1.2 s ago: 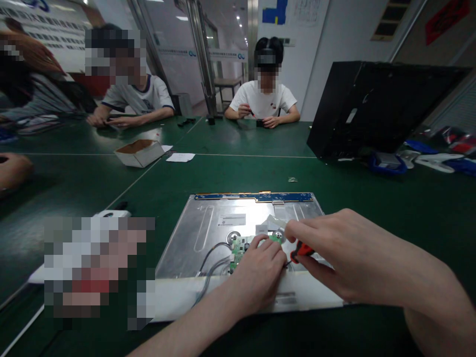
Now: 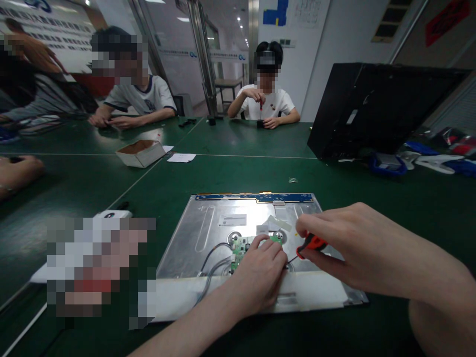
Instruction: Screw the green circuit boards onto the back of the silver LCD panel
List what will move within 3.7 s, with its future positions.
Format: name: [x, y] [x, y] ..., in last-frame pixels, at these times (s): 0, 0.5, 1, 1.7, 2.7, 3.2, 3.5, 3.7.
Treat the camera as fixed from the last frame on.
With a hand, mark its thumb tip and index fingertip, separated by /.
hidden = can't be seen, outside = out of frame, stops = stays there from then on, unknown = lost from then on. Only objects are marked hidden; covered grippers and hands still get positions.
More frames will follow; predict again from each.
orange and black screwdriver: [309, 245] [319, 226] [302, 217] [304, 248] [373, 230] [386, 219] [393, 213] [401, 202]
silver LCD panel: [251, 253] [251, 253] [251, 253] [252, 252] [338, 238] [354, 237] [359, 232] [364, 233]
green circuit board with cables: [254, 253] [258, 254] [353, 259] stops
left hand: [285, 272]/[287, 268] [290, 272]/[286, 261] [202, 256]/[205, 238] [185, 285]/[187, 249] [300, 284]/[287, 243] [324, 277]/[305, 238] unknown
right hand: [309, 249]/[307, 249] [316, 233]/[309, 225] [307, 220]/[301, 216] [296, 247]/[295, 238] [356, 224]/[359, 227] unknown

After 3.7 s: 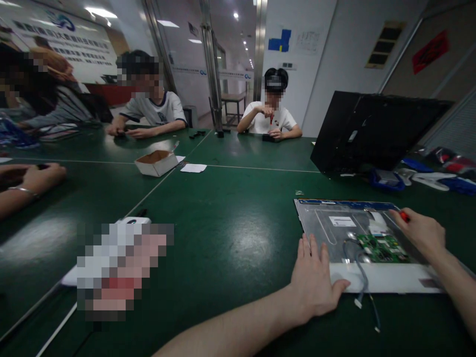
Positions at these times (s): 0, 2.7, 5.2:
orange and black screwdriver: [404, 215] [406, 247] hidden
silver LCD panel: [373, 243] [399, 234] [424, 230]
left hand: [354, 284]/[324, 244] [368, 269]/[347, 236] [351, 294]/[345, 274]
right hand: [387, 210]/[394, 223] [391, 240]/[390, 241] unknown

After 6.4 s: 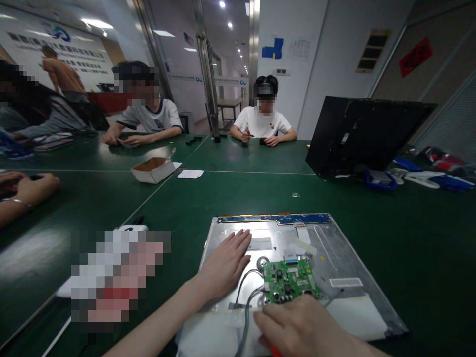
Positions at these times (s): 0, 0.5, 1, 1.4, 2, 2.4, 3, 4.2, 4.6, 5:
orange and black screwdriver: [274, 349] [306, 263] [295, 257] [297, 253] [299, 255] [299, 255] [257, 241] [278, 243] [292, 250] [280, 274]
silver LCD panel: [281, 278] [253, 274] stops
green circuit board with cables: [290, 281] [290, 281] [290, 281] [290, 281] [290, 281] [290, 281] [290, 281] [290, 281] [290, 281] [256, 279]
left hand: [251, 257]/[255, 237] [223, 253]/[229, 235] [226, 238]/[228, 238] [230, 242]/[238, 239] [237, 249]/[247, 246] [229, 245]/[235, 250] [224, 278]/[227, 282] [226, 249]/[226, 252] [229, 256]/[228, 260] [231, 242]/[229, 245]
right hand: [262, 334]/[258, 324] [295, 281]/[289, 248] [285, 266]/[283, 256] [285, 261]/[282, 248] [290, 255]/[287, 260] [292, 256]/[287, 259] [254, 241]/[249, 243] [272, 245]/[267, 246] [283, 250]/[278, 251] [272, 301]/[261, 267]

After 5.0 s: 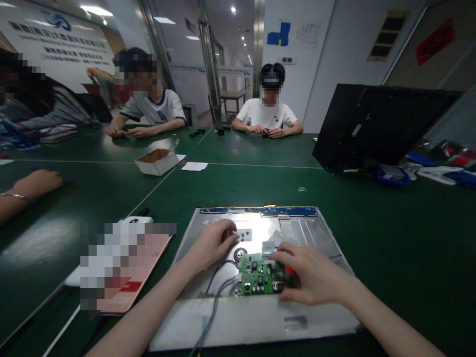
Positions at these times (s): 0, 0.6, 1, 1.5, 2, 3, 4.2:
orange and black screwdriver: [289, 270] [291, 266] [282, 226] [292, 260] [289, 285] [315, 251] [306, 251]
green circuit board with cables: [263, 274] [266, 257] [262, 241] [264, 265] [263, 273] [266, 272] [267, 269]
left hand: [236, 236]/[235, 238] [236, 234]/[233, 238] [233, 233]/[232, 237] [233, 232]/[231, 236] [239, 244]/[237, 246] [242, 299]/[252, 256] [240, 226]/[237, 228]
right hand: [280, 296]/[268, 262] [282, 260]/[270, 252] [270, 227]/[266, 228] [282, 275]/[277, 264] [280, 292]/[278, 288] [310, 222]/[292, 239] [302, 226]/[295, 244]

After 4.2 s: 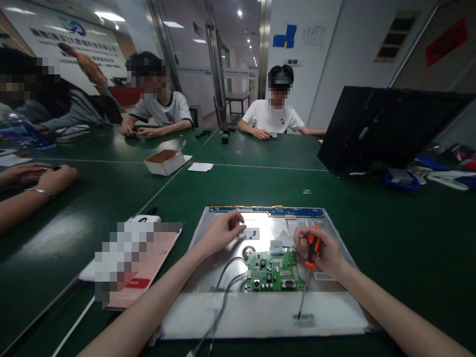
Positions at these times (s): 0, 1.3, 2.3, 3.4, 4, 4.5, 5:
orange and black screwdriver: [312, 254] [285, 228] [283, 228] [283, 228] [283, 228] [282, 215] [269, 204]
left hand: [246, 227]/[243, 228] [253, 245]/[252, 252] [250, 246]/[250, 247] [258, 245]/[259, 249] [250, 253]/[255, 253] [251, 253]/[254, 253] [250, 254]/[254, 257]
right hand: [308, 228]/[301, 247] [287, 206]/[281, 218] [285, 207]/[279, 218] [284, 206]/[278, 219] [284, 206]/[278, 219] [289, 195]/[282, 210] [257, 219]/[262, 203]

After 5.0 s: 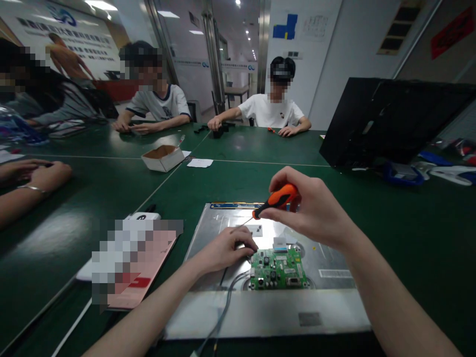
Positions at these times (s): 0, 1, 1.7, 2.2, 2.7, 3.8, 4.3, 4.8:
orange and black screwdriver: [275, 200] [261, 223] [259, 227] [260, 228] stops
right hand: [263, 216]/[268, 200] [258, 233]/[252, 224] [256, 234]/[254, 228] [261, 236]/[255, 230] [266, 239]/[257, 233] stops

